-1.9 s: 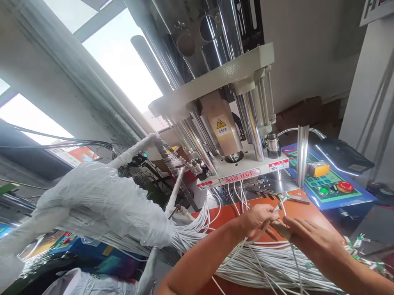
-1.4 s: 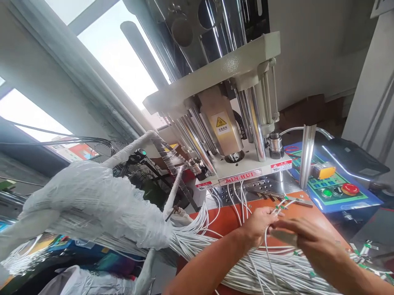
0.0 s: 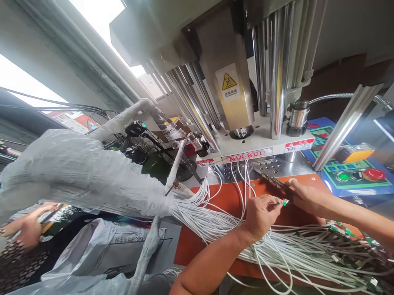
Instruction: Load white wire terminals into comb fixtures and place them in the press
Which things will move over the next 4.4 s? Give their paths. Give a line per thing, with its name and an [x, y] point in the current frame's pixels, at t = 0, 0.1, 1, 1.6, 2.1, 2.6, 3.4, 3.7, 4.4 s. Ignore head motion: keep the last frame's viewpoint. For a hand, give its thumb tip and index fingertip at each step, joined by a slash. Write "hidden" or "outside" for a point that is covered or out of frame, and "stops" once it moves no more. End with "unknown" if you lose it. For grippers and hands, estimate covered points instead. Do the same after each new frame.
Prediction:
bunch of white wires with green terminals: [276, 205] [279, 207] [281, 206] [281, 207] [279, 204] [271, 203] [270, 207] [271, 208] [266, 204]
left hand: [280, 205]/[284, 204] [278, 207]/[285, 205] [278, 207]/[285, 205] [277, 206]/[284, 205] [277, 205]/[283, 202] [272, 191]/[273, 189] [270, 196]/[274, 195] [270, 196]/[274, 195] [268, 183]/[266, 182]
right hand: [298, 197]/[292, 194] [291, 198]/[289, 196] [286, 200]/[284, 200] [288, 200]/[285, 199] [288, 202]/[283, 197] [280, 201]/[282, 197] [282, 200]/[276, 187] stops

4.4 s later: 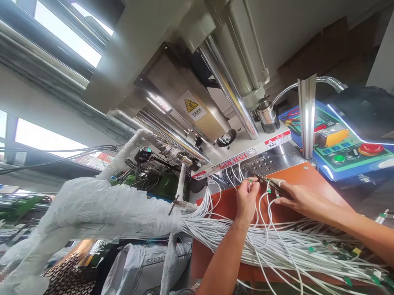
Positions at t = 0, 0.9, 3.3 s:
left hand: [259, 183]/[258, 182] [263, 185]/[264, 184] [244, 182]/[244, 179]

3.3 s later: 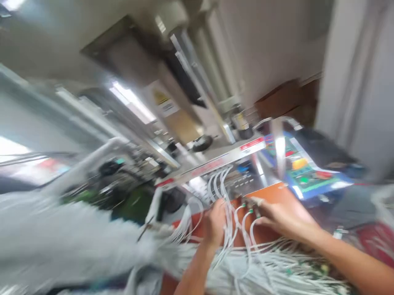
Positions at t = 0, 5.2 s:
metal comb fixture: [254, 208] [271, 215]
bunch of white wires with green terminals: [241, 225] [248, 233]
bunch of white wires with green terminals: [219, 187] [177, 230]
left hand: [224, 204]/[225, 201] [154, 208]/[151, 215]
right hand: [256, 222]/[249, 204] [290, 193]/[297, 196]

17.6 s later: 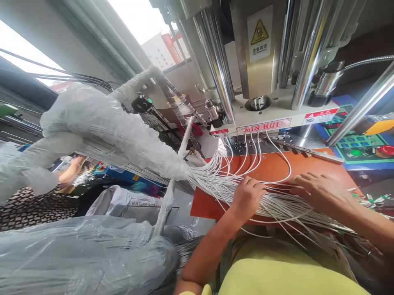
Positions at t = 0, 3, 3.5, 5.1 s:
bunch of white wires with green terminals: [276, 190] [274, 212] [297, 184] [287, 168]
left hand: [267, 194]/[267, 191] [304, 208]/[294, 196] [323, 187]/[309, 195] [304, 156]/[299, 169]
right hand: [295, 188]/[295, 188] [279, 197]/[277, 199] [311, 179]/[289, 170] [316, 156]/[311, 151]

